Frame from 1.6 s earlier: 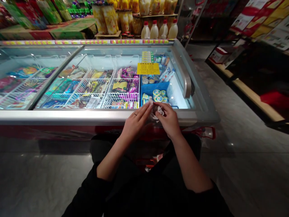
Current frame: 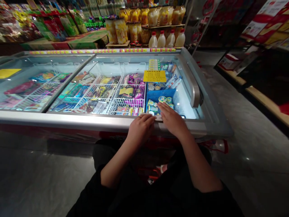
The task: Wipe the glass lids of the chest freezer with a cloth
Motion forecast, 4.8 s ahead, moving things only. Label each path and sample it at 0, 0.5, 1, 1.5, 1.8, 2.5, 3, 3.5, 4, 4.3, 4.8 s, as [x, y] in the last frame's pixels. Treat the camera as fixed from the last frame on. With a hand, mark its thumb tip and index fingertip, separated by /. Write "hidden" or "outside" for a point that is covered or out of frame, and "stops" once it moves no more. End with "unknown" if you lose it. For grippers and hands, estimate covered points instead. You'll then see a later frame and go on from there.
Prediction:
white cloth: [154, 116] [150, 108] [150, 103] [147, 102] [151, 99] [154, 104] [151, 88] [155, 86] [154, 83] [152, 84] [150, 84]
left hand: [149, 121]/[153, 118] [146, 112]/[149, 110] [147, 107]/[150, 103] [146, 105]/[150, 101] [149, 102]/[153, 98] [149, 103]/[154, 98] [148, 96]/[150, 90] [151, 89]/[154, 86] [150, 84]/[153, 81] [148, 84]/[151, 82] [145, 83]/[150, 81]
right hand: [161, 113]/[154, 104] [159, 112]/[154, 104] [158, 113]/[154, 105] [158, 113]/[155, 105] [158, 113]/[156, 104] [157, 111]/[158, 101] [154, 88]/[155, 82] [156, 88]/[156, 82] [156, 88]/[156, 82] [155, 88]/[155, 83] [156, 82]/[157, 73]

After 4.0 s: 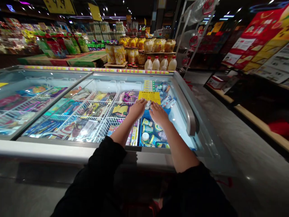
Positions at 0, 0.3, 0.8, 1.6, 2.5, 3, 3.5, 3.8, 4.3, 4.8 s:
white cloth: [148, 105] [147, 106] [145, 105] [139, 93] [147, 95] [145, 95] [145, 96] [146, 90] [150, 88] [148, 86]
left hand: [144, 105]/[147, 102] [142, 106]/[146, 103] [140, 104]/[144, 102] [140, 94]/[142, 93] [143, 96]/[146, 90] [139, 99]/[143, 90] [137, 99]/[138, 94] [136, 99]/[136, 94] [138, 95]/[138, 90] [139, 95]/[138, 89]
right hand: [150, 110]/[150, 104] [150, 110]/[150, 104] [150, 104]/[152, 95] [148, 102]/[151, 97] [148, 103]/[151, 97] [148, 102]/[149, 92] [142, 99]/[143, 94] [144, 93]/[143, 89] [150, 92]/[148, 88] [147, 89]/[145, 86]

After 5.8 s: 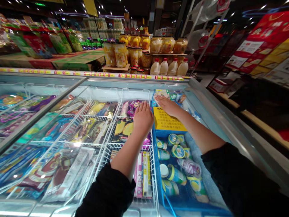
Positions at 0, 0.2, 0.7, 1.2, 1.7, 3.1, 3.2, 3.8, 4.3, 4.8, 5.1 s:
white cloth: [157, 98] [162, 99] [158, 96] [157, 96] [159, 94] [155, 90] [156, 87] [160, 85] [159, 84] [157, 83] [153, 84]
left hand: [151, 111]/[148, 104] [151, 111]/[148, 103] [151, 112]/[149, 104] [151, 112]/[148, 104] [151, 102]/[149, 97] stops
right hand: [159, 103]/[154, 98] [160, 104]/[154, 100] [157, 100]/[153, 95] [157, 100]/[153, 96] [159, 99]/[154, 96] [155, 93]/[152, 91] [156, 91]/[152, 89] [158, 88]/[155, 86] [157, 86]/[154, 84] [155, 85]/[153, 85] [153, 86]/[149, 85]

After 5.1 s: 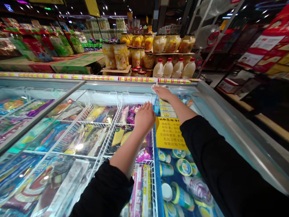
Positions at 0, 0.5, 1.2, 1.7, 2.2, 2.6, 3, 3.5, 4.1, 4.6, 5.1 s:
white cloth: [155, 88] [152, 87] [158, 87] [159, 88] [158, 93] [160, 96] [160, 98] [157, 100] [153, 104] [153, 112] [152, 116]
left hand: [153, 111]/[152, 103] [153, 111]/[152, 103] [153, 111]/[152, 103] [153, 111]/[151, 103] [153, 112]/[151, 104] [152, 112]/[151, 105] [151, 113]/[151, 106] [148, 131]/[148, 120] stops
right hand: [155, 90]/[152, 88] [152, 90]/[149, 88] [157, 90]/[154, 88] [160, 93]/[156, 91] [160, 97]/[155, 95] [160, 100]/[155, 97] [160, 103]/[155, 100] [158, 104]/[153, 101] [155, 109]/[150, 106] [156, 116]/[149, 112] [156, 122]/[149, 118]

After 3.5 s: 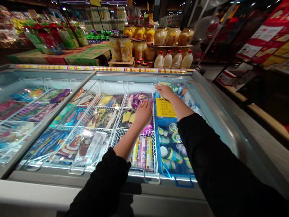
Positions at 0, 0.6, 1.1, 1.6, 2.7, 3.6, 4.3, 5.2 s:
white cloth: [158, 87] [155, 90] [154, 95] [154, 98] [159, 104] [159, 112] [161, 107] [162, 116]
left hand: [151, 108]/[150, 101] [150, 108]/[150, 101] [150, 109]/[150, 102] [149, 108]/[150, 101] [149, 113]/[150, 105] [150, 123]/[150, 113] stops
right hand: [158, 90]/[154, 88] [156, 93]/[151, 91] [156, 98]/[151, 96] [157, 102]/[151, 100] [160, 110]/[154, 107] [160, 117]/[152, 113] [161, 113]/[155, 109] [163, 123]/[155, 119]

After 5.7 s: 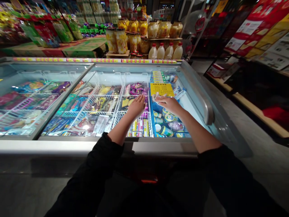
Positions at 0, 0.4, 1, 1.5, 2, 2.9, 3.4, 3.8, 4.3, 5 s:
white cloth: [156, 97] [150, 104] [153, 110] [156, 118] [153, 120] [152, 118] [162, 130] [154, 141] [150, 142] [151, 141]
left hand: [145, 104]/[145, 96] [143, 113]/[143, 105] [142, 115]/[143, 106] [142, 115]/[142, 106] [141, 129]/[143, 119] [141, 130]/[143, 120] [141, 130]/[143, 120] [141, 130]/[143, 120] [139, 129]/[142, 120] [127, 134]/[131, 125]
right hand: [158, 103]/[151, 100] [154, 109]/[146, 107] [158, 115]/[149, 113] [161, 126]/[152, 122] [160, 127]/[150, 124] [157, 127]/[146, 123] [170, 137]/[160, 133] [157, 145]/[149, 136] [155, 148]/[146, 138] [152, 146]/[145, 137]

